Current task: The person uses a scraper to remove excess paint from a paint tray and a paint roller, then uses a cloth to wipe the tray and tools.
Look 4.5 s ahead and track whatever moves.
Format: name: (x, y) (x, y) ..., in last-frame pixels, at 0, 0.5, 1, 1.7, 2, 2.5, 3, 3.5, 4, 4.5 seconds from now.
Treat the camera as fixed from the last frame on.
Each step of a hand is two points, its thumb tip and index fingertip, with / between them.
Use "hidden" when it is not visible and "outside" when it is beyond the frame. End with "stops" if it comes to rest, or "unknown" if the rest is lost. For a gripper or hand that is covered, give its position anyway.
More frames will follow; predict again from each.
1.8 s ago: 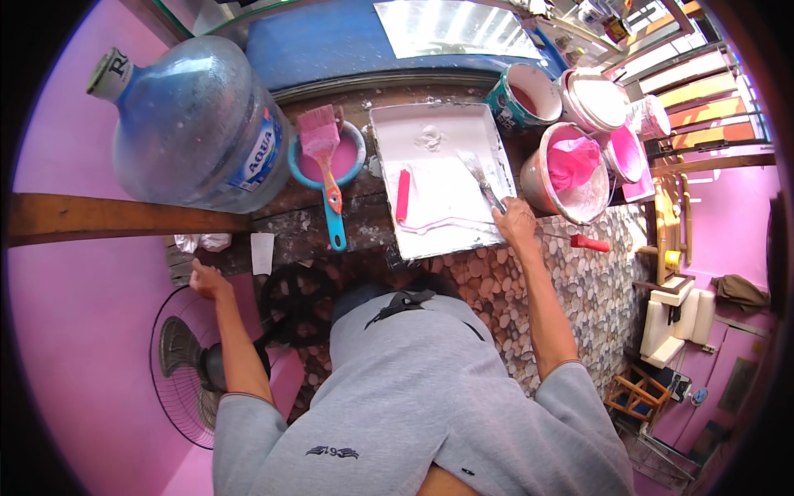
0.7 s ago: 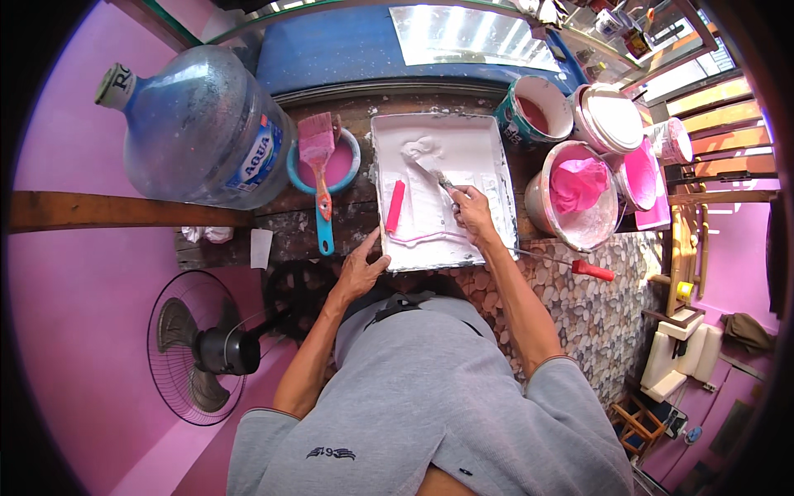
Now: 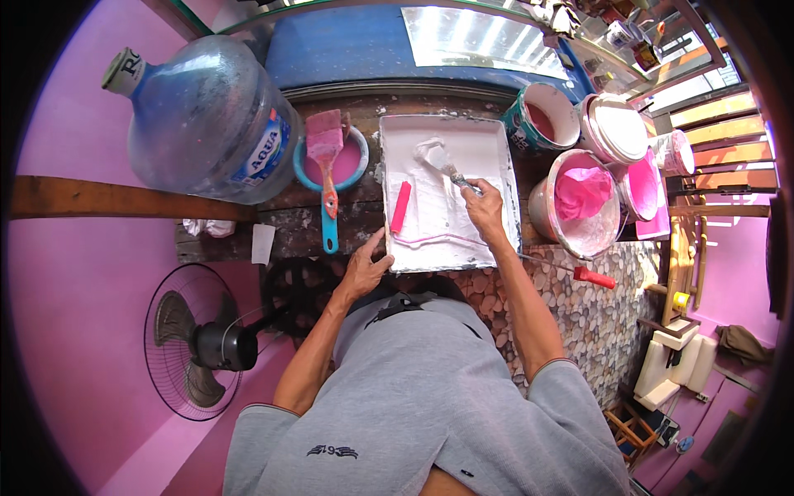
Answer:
metal paint scraper: (450, 170) (448, 169) (440, 169) (453, 170) (464, 173) (468, 178) (463, 177) (447, 179) (442, 172) (436, 172)
right hand: (463, 189)/(465, 185) (458, 185)/(461, 180) (455, 185)/(455, 181) (462, 191)/(464, 185) (470, 195)/(472, 189) (473, 198)/(475, 194) (471, 197)/(472, 192) (458, 197)/(460, 191) (450, 191)/(450, 187) (443, 184)/(445, 179)

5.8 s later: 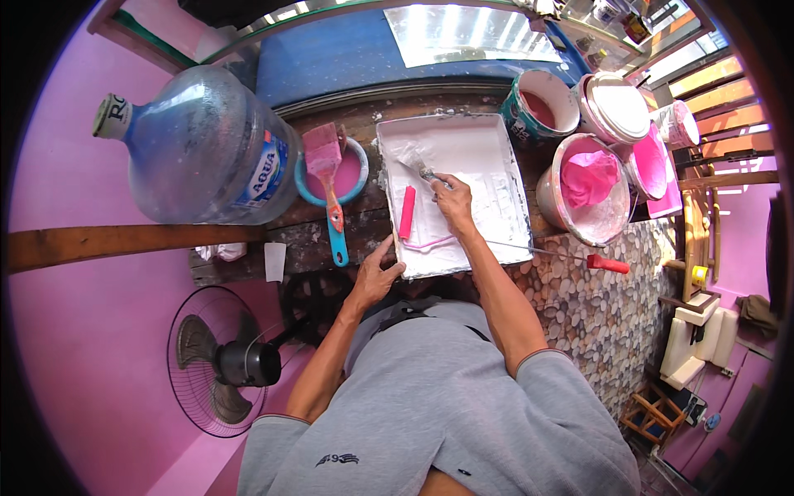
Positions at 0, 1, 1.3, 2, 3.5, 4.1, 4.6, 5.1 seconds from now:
metal paint scraper: (424, 172) (446, 177) (448, 176) (433, 175) (456, 188) (447, 165) (434, 145) (421, 145)
right hand: (436, 181)/(437, 177) (459, 192)/(461, 185) (458, 192)/(459, 186) (447, 192)/(449, 185) (467, 199)/(467, 194) (463, 178)/(464, 168) (461, 155)/(451, 150) (441, 143)/(436, 144)

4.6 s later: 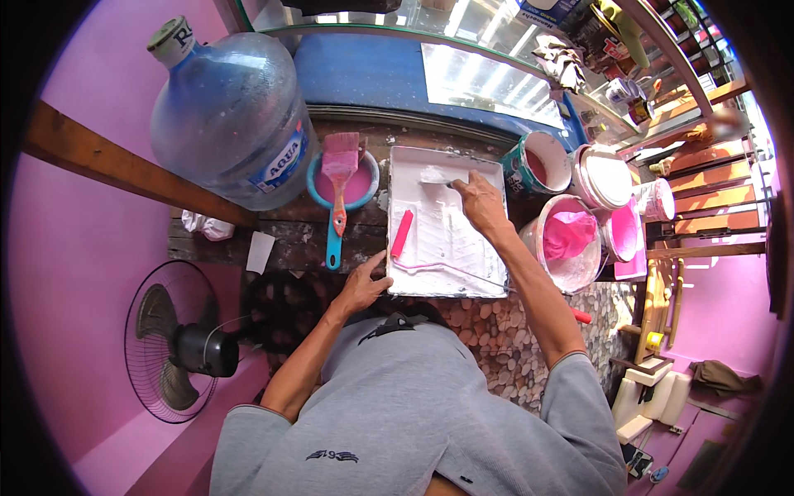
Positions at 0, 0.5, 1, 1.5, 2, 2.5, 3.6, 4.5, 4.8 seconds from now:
metal paint scraper: (442, 179) (431, 176) (444, 183) (485, 204) (473, 205) (481, 218) (443, 210) (432, 201) (430, 202)
right hand: (464, 193)/(455, 186) (449, 179)/(444, 179) (460, 185)/(452, 184) (502, 218)/(497, 212) (487, 220)/(481, 213) (490, 240)/(489, 232) (451, 222)/(448, 223) (440, 213)/(438, 212) (436, 212)/(435, 210)

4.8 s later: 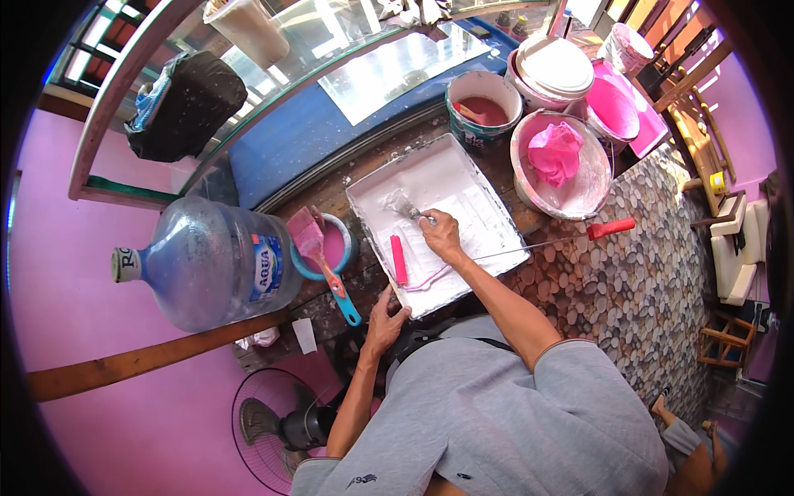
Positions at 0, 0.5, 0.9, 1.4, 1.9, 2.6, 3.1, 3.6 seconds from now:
metal paint scraper: (412, 212) (402, 209) (399, 215) (441, 204) (410, 205) (390, 190) (387, 193) (408, 169)
left hand: (409, 309)/(396, 281) (408, 309)/(395, 281) (409, 308)/(396, 280) (409, 309)/(397, 278) (410, 305)/(397, 280) (403, 287)/(403, 273) stops
right hand: (421, 217)/(421, 215) (418, 216)/(417, 215) (417, 218)/(417, 217) (452, 217)/(454, 212) (426, 215)/(427, 207) (410, 188)/(401, 188) (405, 182)/(396, 184) (429, 158)/(418, 161)

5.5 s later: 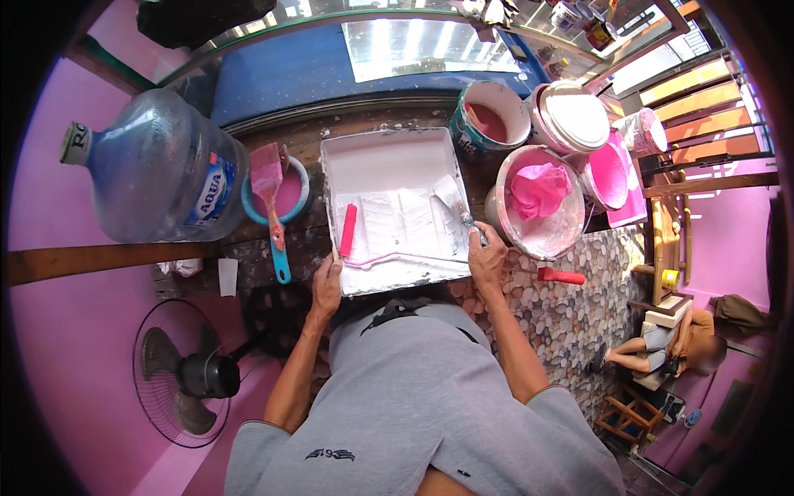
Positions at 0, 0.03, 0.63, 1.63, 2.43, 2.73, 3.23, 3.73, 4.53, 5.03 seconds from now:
metal paint scraper: (460, 213) (459, 212) (409, 190) (407, 185) (381, 171) (411, 170) (412, 173) (419, 164) (419, 154) (388, 171)
right hand: (473, 229)/(476, 224) (472, 225)/(475, 220) (419, 196)/(419, 195) (430, 206)/(430, 193) (411, 183)/(400, 176) (440, 176)/(427, 167) (436, 176)/(426, 171) (437, 177)/(433, 172) (435, 170)/(431, 168) (405, 179)/(402, 177)

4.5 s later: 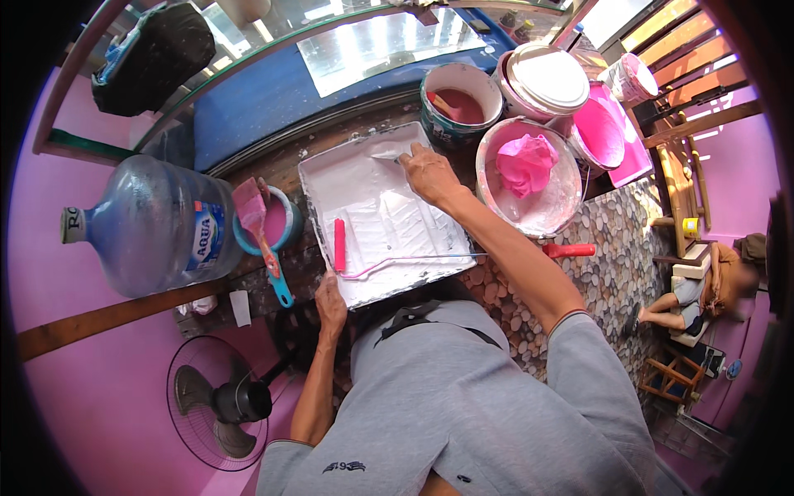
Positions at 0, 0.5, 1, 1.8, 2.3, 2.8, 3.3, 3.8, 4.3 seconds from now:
metal paint scraper: (392, 156) (364, 180) (350, 176) (417, 191) (410, 189) (425, 196) (414, 175) (378, 191) (383, 203)
right hand: (411, 169)/(408, 167) (383, 184)/(381, 182) (371, 173)/(373, 175) (447, 203)/(438, 194) (430, 212)/(427, 203) (437, 211)/(440, 206) (430, 194)/(434, 188) (393, 198)/(393, 196) (395, 213)/(396, 212)

